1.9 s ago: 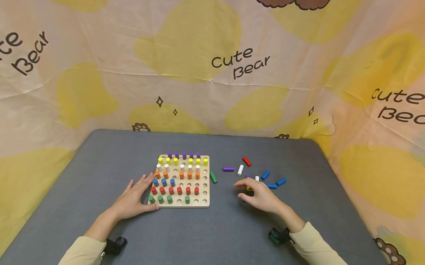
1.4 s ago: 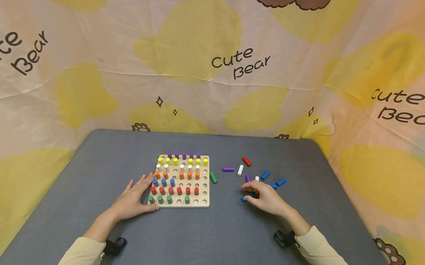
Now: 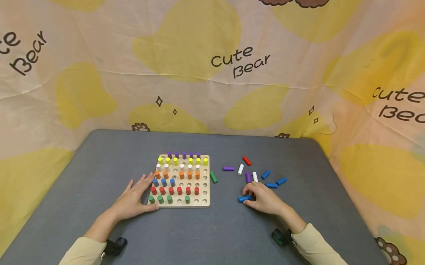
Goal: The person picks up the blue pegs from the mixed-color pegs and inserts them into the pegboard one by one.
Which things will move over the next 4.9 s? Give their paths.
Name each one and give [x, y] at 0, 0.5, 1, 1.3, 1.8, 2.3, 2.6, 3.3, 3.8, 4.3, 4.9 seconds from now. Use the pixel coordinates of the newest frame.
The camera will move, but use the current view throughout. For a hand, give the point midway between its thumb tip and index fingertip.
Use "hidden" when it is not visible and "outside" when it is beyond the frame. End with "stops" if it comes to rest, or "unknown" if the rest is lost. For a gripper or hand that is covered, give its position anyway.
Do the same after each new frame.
blue peg: [244, 199] [243, 198] [238, 193] [234, 192] [225, 183] [215, 176] [208, 175] [194, 175] [186, 178] [181, 180] [181, 181]
right hand: [242, 200] [240, 200] [235, 195] [231, 194] [220, 184] [211, 179] [204, 177] [190, 176] [182, 179] [177, 181] [177, 182]

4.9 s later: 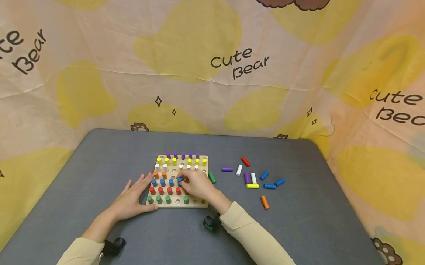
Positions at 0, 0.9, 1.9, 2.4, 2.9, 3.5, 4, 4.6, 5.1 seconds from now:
right hand: [176, 181] [179, 180] [213, 177] [243, 175] [262, 176] [270, 182] [266, 186] [264, 189] [264, 190]

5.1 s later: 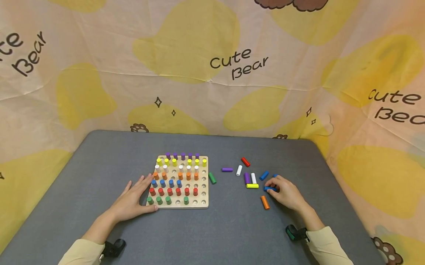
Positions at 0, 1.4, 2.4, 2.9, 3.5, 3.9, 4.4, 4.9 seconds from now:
blue peg: [270, 188] [242, 175] [209, 174] [196, 177] [190, 180] [188, 181] stops
right hand: [264, 190] [239, 176] [204, 175] [192, 178] [186, 181] [185, 181] [184, 182] [188, 180]

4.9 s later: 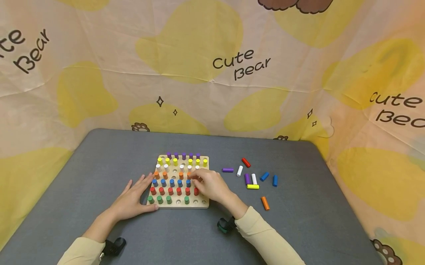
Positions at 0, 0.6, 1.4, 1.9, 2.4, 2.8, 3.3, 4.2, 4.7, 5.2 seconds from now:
blue peg: [264, 176] [264, 176] [264, 176] [264, 176] [266, 176] [265, 176] [263, 174] [262, 174] [261, 171] [253, 168]
right hand: [189, 180] [210, 171] [245, 166] [255, 168] [259, 174] [261, 177] [260, 176] [258, 175] [258, 172] [250, 170]

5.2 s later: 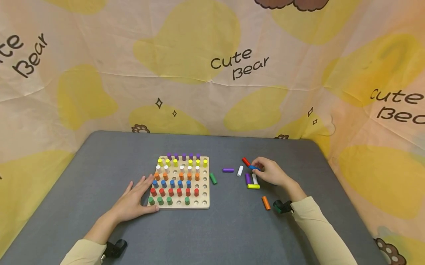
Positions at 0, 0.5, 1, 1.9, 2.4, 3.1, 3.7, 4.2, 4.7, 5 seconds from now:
blue peg: [253, 168] [241, 170] [228, 171] [211, 174] [203, 178] [198, 182] stops
right hand: [250, 169] [237, 172] [224, 173] [207, 177] [198, 180] [194, 184] [193, 185] [196, 183] [209, 175] [221, 171]

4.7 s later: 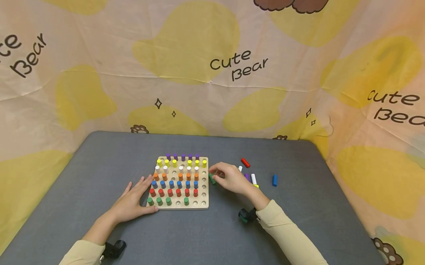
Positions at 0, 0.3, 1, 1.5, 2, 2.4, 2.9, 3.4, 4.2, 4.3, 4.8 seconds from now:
blue peg: [275, 180] [275, 180] [275, 180] [275, 180] [274, 180] [274, 181] [273, 181] [274, 181] [271, 178] [269, 176] [259, 173]
right hand: [209, 175] [221, 172] [252, 166] [267, 171] [271, 178] [271, 180] [269, 182] [269, 183] [265, 179] [264, 178] [255, 175]

